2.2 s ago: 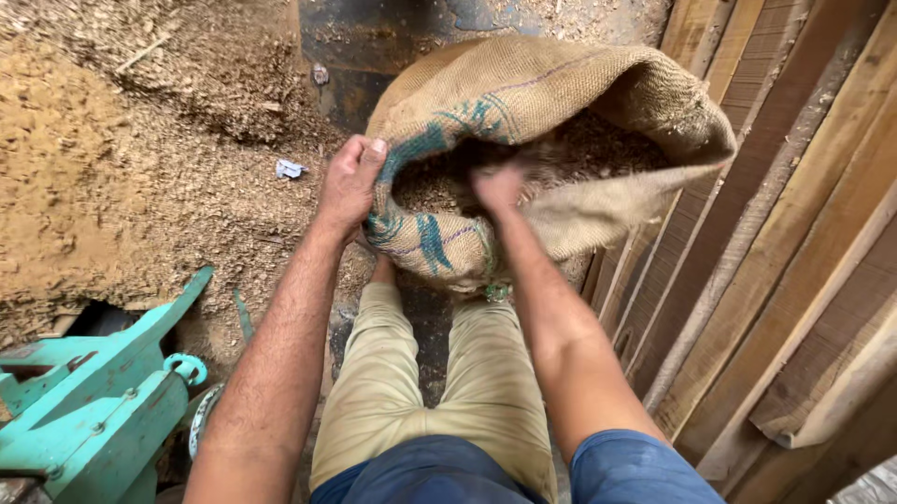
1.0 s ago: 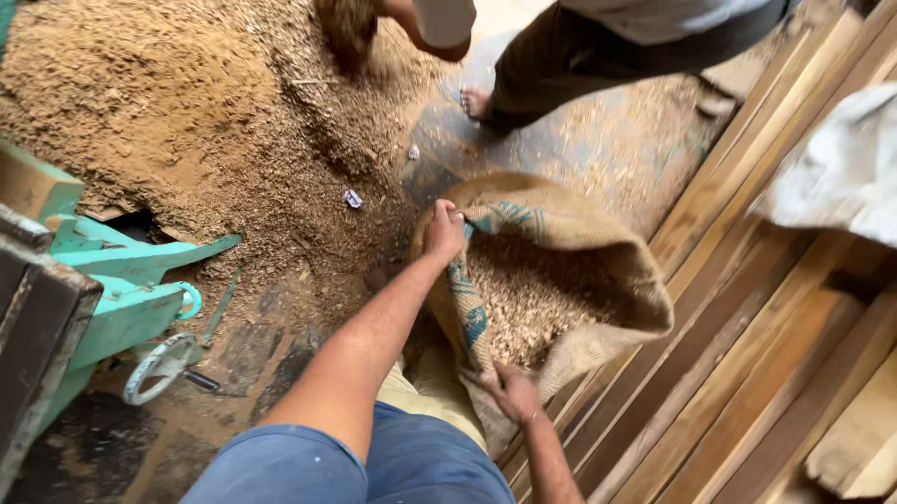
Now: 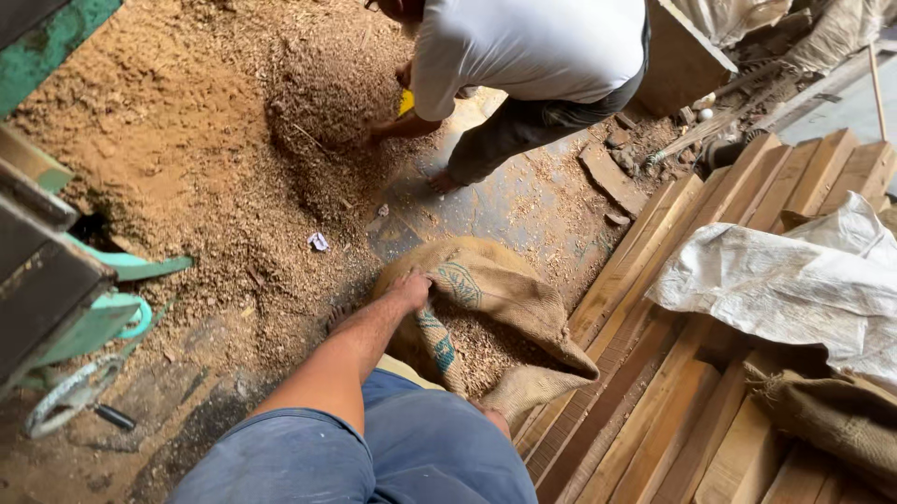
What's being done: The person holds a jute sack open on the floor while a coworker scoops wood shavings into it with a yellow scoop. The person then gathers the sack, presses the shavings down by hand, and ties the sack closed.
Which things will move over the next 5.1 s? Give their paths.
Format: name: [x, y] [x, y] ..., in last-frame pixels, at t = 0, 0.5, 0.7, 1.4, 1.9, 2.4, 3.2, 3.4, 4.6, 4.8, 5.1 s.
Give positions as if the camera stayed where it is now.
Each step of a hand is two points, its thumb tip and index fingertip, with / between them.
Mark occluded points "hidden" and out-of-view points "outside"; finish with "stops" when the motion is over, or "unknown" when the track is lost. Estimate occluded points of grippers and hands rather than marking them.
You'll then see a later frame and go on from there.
jute sack with teal print: [479, 329] [466, 316] [468, 312] [484, 308] [496, 298] [487, 304] [474, 333] [482, 314] [490, 310] [479, 309] [483, 315]
left hand: [433, 287]/[428, 272] [434, 274]/[446, 241] [440, 262]/[450, 222] [435, 252]/[434, 224] [430, 249]/[442, 224] [434, 240]/[436, 213] [436, 250]/[437, 247] [438, 249]/[445, 237] [424, 277]/[443, 256] [436, 260]/[448, 243] [434, 248]/[439, 215]
right hand: [462, 413]/[464, 398] [448, 401]/[449, 390] [439, 401]/[440, 392] [500, 331]/[506, 328] [551, 269]/[554, 270] [534, 283]/[545, 275] [550, 310]/[550, 297] [545, 317]/[550, 302] [520, 415]/[540, 400] [520, 422]/[540, 403] [500, 425]/[523, 403]

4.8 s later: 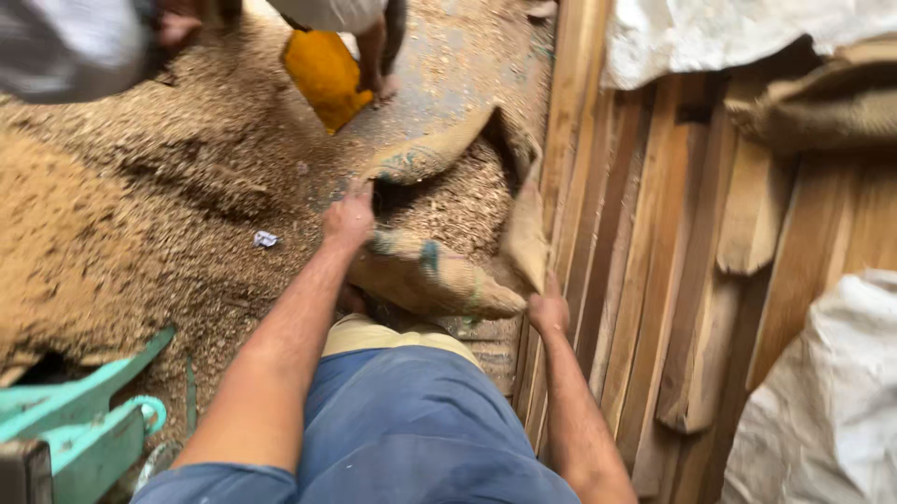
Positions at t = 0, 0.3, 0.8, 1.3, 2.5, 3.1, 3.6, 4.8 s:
jute sack with teal print: [442, 221] [448, 226] [432, 221] [437, 225] [436, 222] [446, 228] [436, 254] [443, 220]
left hand: [367, 202]/[369, 176] [354, 194]/[338, 156] [347, 173]/[332, 123] [361, 188]/[319, 136] [368, 186]/[322, 147] [352, 193]/[320, 154] [344, 202]/[318, 159] [344, 221]/[332, 174]
right hand: [538, 296]/[550, 267] [521, 308]/[534, 277] [522, 297]/[520, 283] [509, 315]/[533, 294] [503, 295]/[504, 303] [519, 303]/[511, 310] [533, 312]/[526, 320] [521, 307]/[538, 307]

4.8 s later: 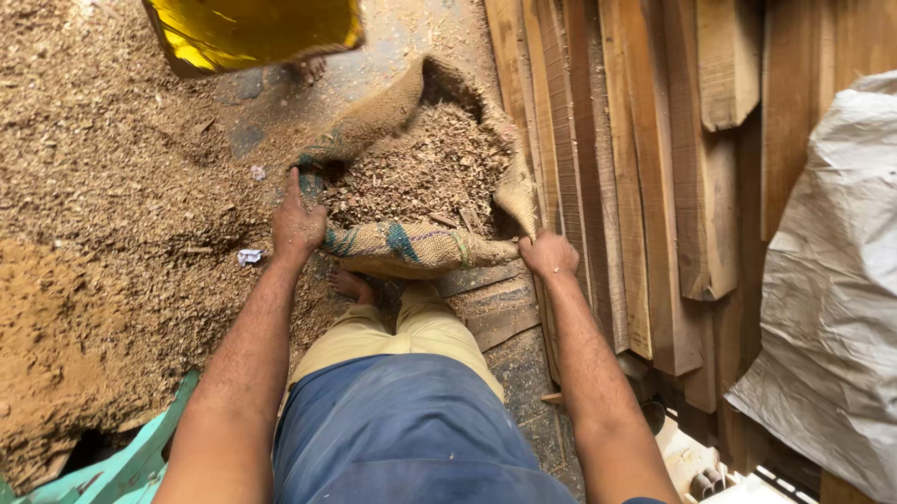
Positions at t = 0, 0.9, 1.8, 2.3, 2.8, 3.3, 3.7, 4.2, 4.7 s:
jute sack with teal print: [418, 175] [432, 169] [427, 170] [426, 163] [427, 173] [424, 179] [427, 193] [429, 185] [426, 180]
left hand: [317, 210]/[286, 165] [329, 240]/[299, 202] [319, 235]/[295, 203] [317, 216]/[302, 178] [323, 192]/[313, 177] [328, 197]/[295, 166] [328, 188]/[301, 150] [331, 189]/[325, 156] [339, 190]/[326, 162]
right hand: [525, 236]/[542, 230] [444, 224]/[449, 199] [423, 187]/[433, 151] [419, 233]/[412, 205] [450, 227]/[466, 207] [494, 240]/[499, 240] [513, 239]/[522, 239] [517, 247]/[516, 249] [512, 248]/[517, 251]

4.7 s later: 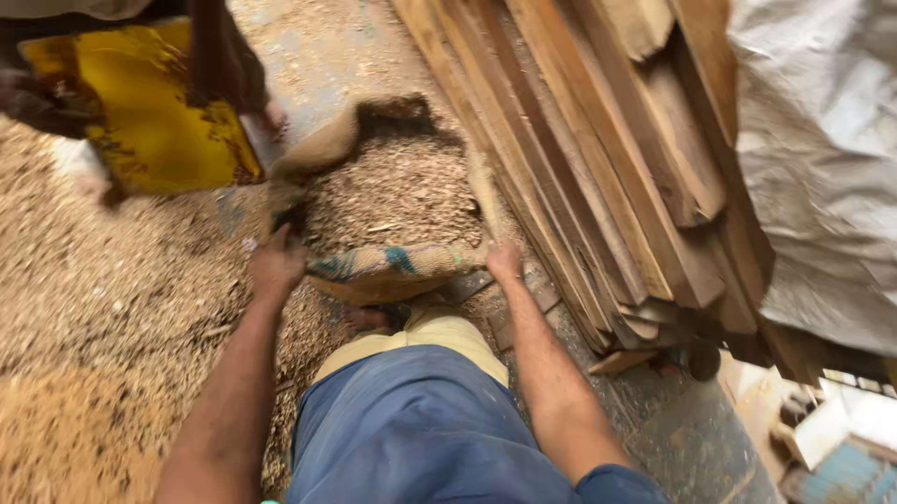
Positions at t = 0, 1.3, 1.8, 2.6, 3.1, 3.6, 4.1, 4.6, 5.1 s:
jute sack with teal print: [385, 203] [385, 198] [384, 192] [383, 194] [381, 201] [382, 201] [387, 205] [386, 202] [401, 227]
left hand: [305, 239]/[288, 218] [322, 246]/[317, 249] [317, 252]/[310, 259] [308, 247]/[300, 249] [307, 247]/[304, 250] [311, 245]/[285, 241] [336, 230]/[302, 228] [326, 252]/[285, 239] [327, 259]/[286, 244]
right hand: [489, 238]/[497, 240] [472, 209]/[474, 211] [465, 205]/[466, 206] [475, 210]/[480, 203] [473, 207]/[478, 203] [472, 216]/[478, 215] [474, 219]/[479, 220] [480, 225]/[479, 229] [488, 229]/[487, 230]

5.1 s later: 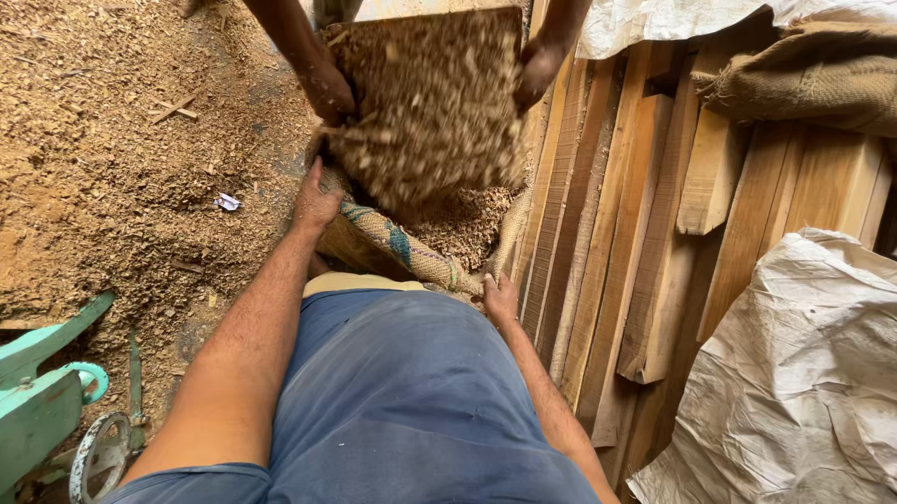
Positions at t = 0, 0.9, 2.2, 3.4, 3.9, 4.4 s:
jute sack with teal print: [421, 217] [425, 203] [424, 192] [437, 196] stops
small wooden block: hidden hidden [351, 189] [365, 219] [455, 226] [443, 201]
left hand: [341, 194]/[314, 154] [334, 199]/[321, 170] [342, 171]/[322, 172] [335, 199]/[327, 226] [345, 220]/[322, 233] [343, 260]/[330, 288]
right hand: [486, 272]/[483, 272] [485, 274]/[482, 272] [488, 296]/[488, 295] [375, 214]/[373, 192] [487, 231]/[493, 213] [412, 207]/[416, 185]

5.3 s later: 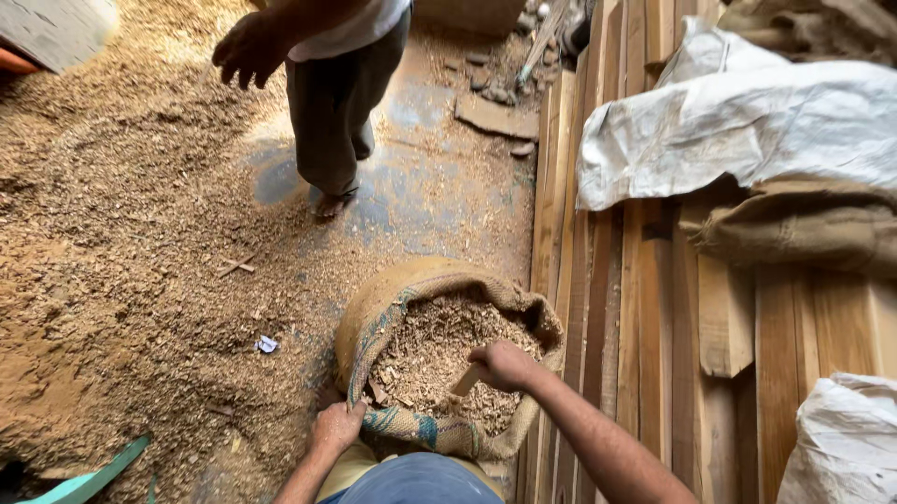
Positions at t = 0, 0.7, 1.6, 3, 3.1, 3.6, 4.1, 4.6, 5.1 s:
jute sack with teal print: [448, 357] [446, 360] [449, 358] [435, 344] [429, 340] [407, 333] [401, 342] [391, 336] [400, 342]
left hand: [363, 400]/[356, 412] [364, 396]/[356, 419] [371, 392]/[361, 366] [373, 411]/[343, 411] [391, 407]/[373, 423] [411, 395]/[412, 416] [425, 409]/[424, 441] [418, 408]/[423, 439] [430, 402]/[427, 420]
right hand: [480, 371]/[475, 372] [439, 251]/[440, 252] [445, 397]/[444, 383] [394, 399]/[391, 373] [405, 402]/[395, 389] [379, 396]/[372, 393] [401, 393]/[393, 389] [395, 411]/[387, 406] [408, 393]/[399, 385]

